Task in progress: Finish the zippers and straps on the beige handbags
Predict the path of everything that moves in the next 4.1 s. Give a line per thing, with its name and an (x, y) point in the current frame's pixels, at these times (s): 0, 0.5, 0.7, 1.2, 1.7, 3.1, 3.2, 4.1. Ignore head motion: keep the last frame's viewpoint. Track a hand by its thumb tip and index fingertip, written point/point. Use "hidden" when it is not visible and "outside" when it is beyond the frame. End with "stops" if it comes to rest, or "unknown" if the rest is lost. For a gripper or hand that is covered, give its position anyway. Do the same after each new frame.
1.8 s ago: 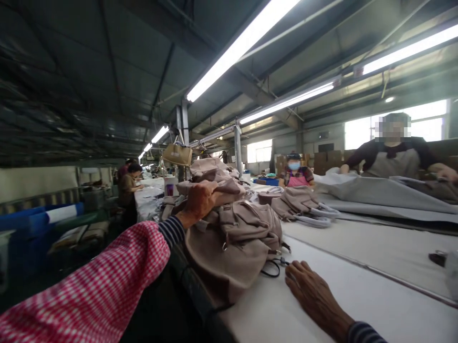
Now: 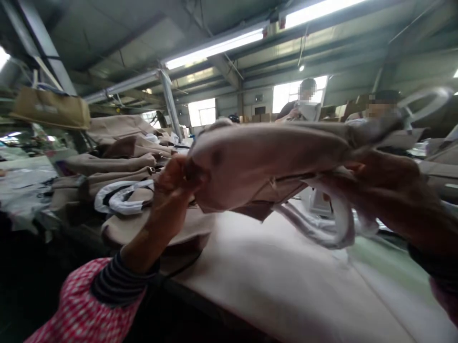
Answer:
beige handbag with wrapped handles: (265, 164) (255, 269) (259, 269) (252, 267) (253, 275) (243, 260) (246, 261) (247, 276)
left hand: (209, 181)/(201, 172) (200, 235)/(204, 242) (236, 237)/(238, 235) (247, 229)/(248, 254) (257, 248)/(294, 237) (265, 209)/(253, 217) (265, 210)/(253, 217) (272, 212)/(257, 219)
right hand: (323, 177)/(313, 162) (311, 302)/(293, 298) (323, 270)/(307, 275) (305, 253)/(298, 245) (271, 269)/(266, 268) (270, 211)/(269, 213) (271, 210)/(271, 213) (280, 291)/(277, 295)

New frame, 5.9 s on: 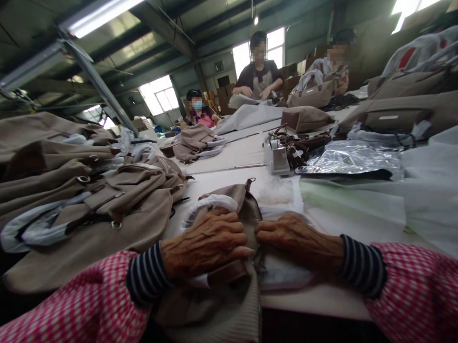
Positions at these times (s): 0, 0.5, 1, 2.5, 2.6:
beige handbag with wrapped handles: (223, 272) (209, 271) (210, 262) (218, 247) (215, 250)
left hand: (245, 255)/(230, 257) (222, 241)/(225, 240) (222, 222)/(218, 221) unknown
right hand: (263, 239)/(271, 250) (263, 238)/(260, 243) (228, 217)/(229, 216) (231, 204)/(232, 207) (233, 206)/(233, 209)

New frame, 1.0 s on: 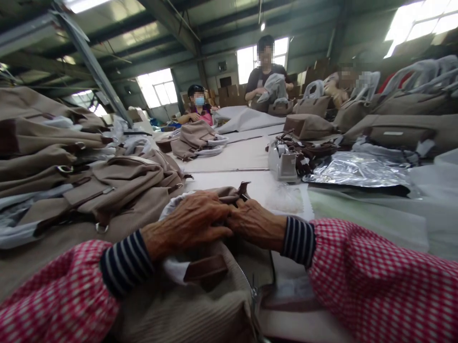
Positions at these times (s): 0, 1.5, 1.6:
beige handbag with wrapped handles: (211, 276) (218, 257) (216, 262)
right hand: (231, 224)/(232, 223) (236, 209)/(235, 213) (237, 212)/(236, 215)

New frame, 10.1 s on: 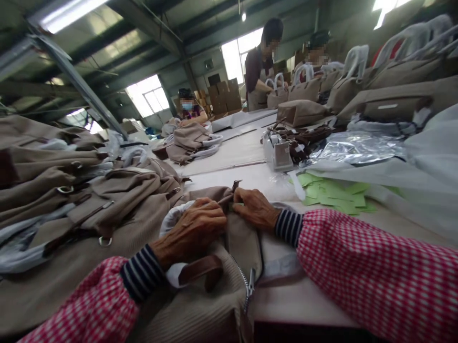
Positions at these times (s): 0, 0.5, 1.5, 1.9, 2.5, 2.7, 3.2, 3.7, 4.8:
beige handbag with wrapped handles: (204, 269) (202, 268) (205, 263) (201, 258) (204, 258) (203, 258) (200, 259) (208, 254) (216, 245)
left hand: (228, 227)/(221, 237) (227, 225)/(221, 235) (225, 227)/(228, 229) (224, 219)/(221, 228) (226, 216)/(228, 226) (223, 220)/(222, 229) (221, 216)/(218, 227) (222, 220)/(223, 229) (220, 215)/(221, 225)
right hand: (235, 207)/(235, 207) (234, 207)/(234, 206) (230, 213)/(232, 216) (229, 215)/(233, 214) (225, 209)/(224, 207) (227, 212)/(225, 211) (226, 210)/(222, 211) (232, 224)/(230, 221) (274, 200)/(271, 203)

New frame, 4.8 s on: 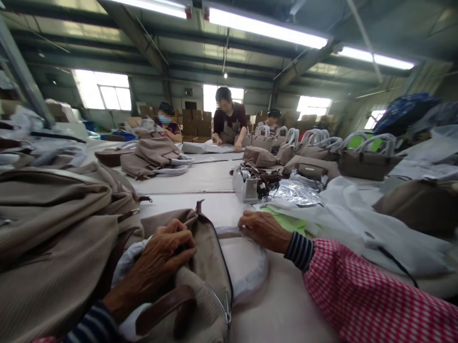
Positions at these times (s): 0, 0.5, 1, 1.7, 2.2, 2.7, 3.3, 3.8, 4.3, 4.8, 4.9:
beige handbag with wrapped handles: (179, 286) (178, 262) (176, 275) (166, 302) (171, 305) (170, 305) (170, 304) (172, 308) stops
coiled brown leather strap: hidden (260, 184) (262, 180) (239, 207) stops
right hand: (244, 230)/(241, 232) (261, 185)/(266, 184) (266, 185)/(270, 184) (252, 214)/(243, 210) (260, 227)/(260, 234) (290, 287)/(292, 297) (253, 239)/(267, 246) (262, 237)/(273, 243) (265, 246)/(272, 253) (253, 222)/(256, 229) (249, 220)/(248, 223)

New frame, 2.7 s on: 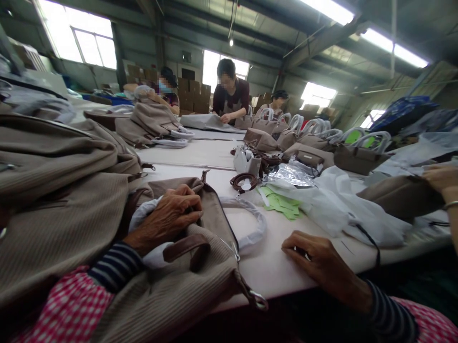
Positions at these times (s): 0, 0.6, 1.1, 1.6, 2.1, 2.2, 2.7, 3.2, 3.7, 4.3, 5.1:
coiled brown leather strap: (244, 182) (244, 182) (244, 182) (244, 182) (244, 182) (244, 182) (244, 182) (226, 207) (227, 203) (227, 203) (223, 204)
left hand: (202, 213)/(198, 219) (201, 213)/(198, 219) (199, 212)/(197, 219) (198, 212)/(196, 219) (200, 215)/(197, 219) (200, 213)/(197, 218) (200, 211)/(196, 218) (198, 208)/(197, 214) (196, 208)/(195, 215) (198, 209)/(196, 216) (193, 218)/(193, 223)
right hand: (284, 248)/(285, 254) (255, 210)/(267, 217) (265, 208)/(273, 214) (267, 215)/(272, 221) (255, 196)/(258, 202) (252, 194)/(250, 197) (245, 190)/(244, 192) (231, 223)/(232, 233) (227, 226)/(227, 237) (223, 224)/(223, 232) (215, 227)/(215, 229)

